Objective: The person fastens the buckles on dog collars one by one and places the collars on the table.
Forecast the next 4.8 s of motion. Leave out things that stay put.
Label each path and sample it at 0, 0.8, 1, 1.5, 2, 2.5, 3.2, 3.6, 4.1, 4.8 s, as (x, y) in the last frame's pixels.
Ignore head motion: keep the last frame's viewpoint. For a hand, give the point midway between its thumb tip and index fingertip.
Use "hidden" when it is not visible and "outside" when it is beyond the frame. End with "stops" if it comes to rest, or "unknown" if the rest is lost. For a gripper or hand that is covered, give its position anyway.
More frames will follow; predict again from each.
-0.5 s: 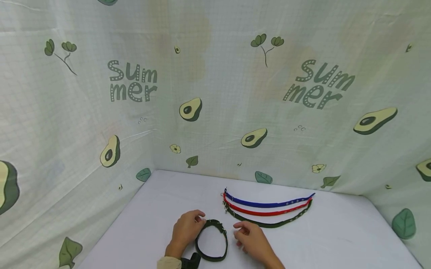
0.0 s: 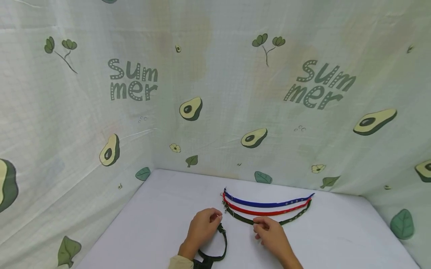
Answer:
olive green dog collar: (267, 225) (267, 225) (267, 225) (267, 225) (267, 227) (268, 230) (270, 233) (269, 231) (266, 236) (267, 238)
left hand: (222, 220) (248, 226) (246, 224) (247, 224) (251, 228) (251, 231) (255, 227) (251, 218) (245, 213) (246, 211)
right hand: (256, 227) (290, 228) (294, 227) (293, 224) (291, 226) (292, 229) (296, 228) (302, 223) (296, 219) (293, 224)

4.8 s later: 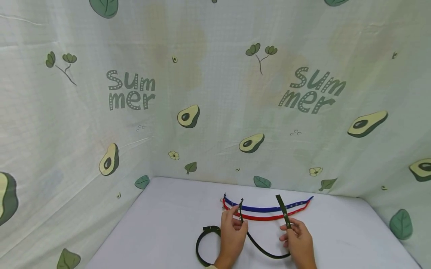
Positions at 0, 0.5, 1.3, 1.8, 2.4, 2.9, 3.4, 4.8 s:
olive green dog collar: (267, 242) (266, 244) (263, 243) (261, 244) (259, 245) (260, 246) stops
left hand: (245, 216) (243, 217) (245, 217) (245, 216) (247, 218) (250, 220) (252, 220) (259, 230)
right hand: (292, 227) (284, 224) (279, 227) (272, 228) (270, 229) (267, 231) stops

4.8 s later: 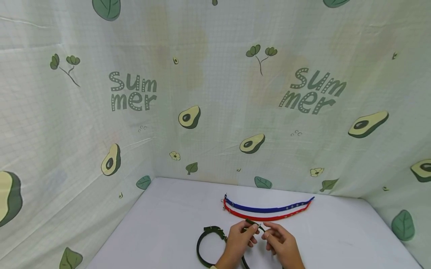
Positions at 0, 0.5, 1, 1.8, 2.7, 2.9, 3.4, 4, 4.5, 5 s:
olive green dog collar: (261, 248) (263, 248) (260, 243) (261, 242) (261, 241) (262, 241) (260, 234) (256, 237) (259, 242) (255, 241)
left hand: (260, 230) (263, 232) (261, 222) (259, 219) (263, 224) (264, 225) (263, 218) (261, 220) stops
right hand: (266, 231) (265, 231) (264, 224) (263, 227) (273, 222) (272, 220) (272, 209) (274, 219) (278, 219) (277, 222)

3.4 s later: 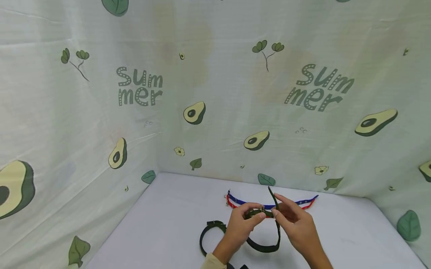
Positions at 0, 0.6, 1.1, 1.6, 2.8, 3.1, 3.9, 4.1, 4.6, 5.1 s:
olive green dog collar: (263, 229) (259, 232) (262, 237) (258, 236) (259, 239) (260, 239) (266, 237) (267, 237) (265, 234) (270, 235)
left hand: (267, 214) (265, 216) (268, 218) (266, 218) (269, 219) (268, 217) (263, 215) (258, 210) (251, 205) (270, 220)
right hand: (276, 206) (277, 215) (282, 215) (280, 218) (278, 221) (277, 219) (268, 220) (269, 220) (269, 220) (274, 216)

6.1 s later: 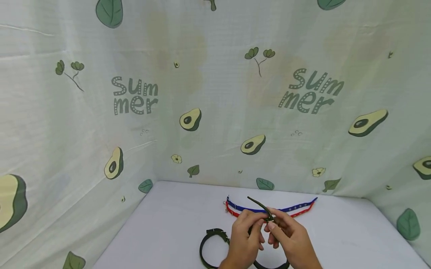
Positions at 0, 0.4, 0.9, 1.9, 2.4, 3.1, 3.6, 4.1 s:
olive green dog collar: (269, 244) (270, 243) (270, 241) (269, 241) (267, 237) (263, 237) (261, 238) (262, 242)
left hand: (268, 222) (267, 222) (267, 220) (260, 215) (266, 219) (267, 222) (264, 221) (268, 222)

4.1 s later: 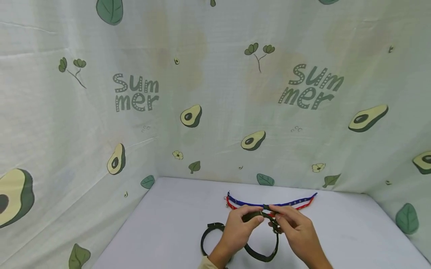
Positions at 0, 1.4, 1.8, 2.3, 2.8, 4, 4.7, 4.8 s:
left hand: (267, 216) (267, 215) (265, 215) (266, 217) (259, 215) (260, 221) (258, 225) (258, 226)
right hand: (276, 214) (275, 216) (273, 218) (271, 219) (269, 215) (265, 223) (267, 225) (268, 226)

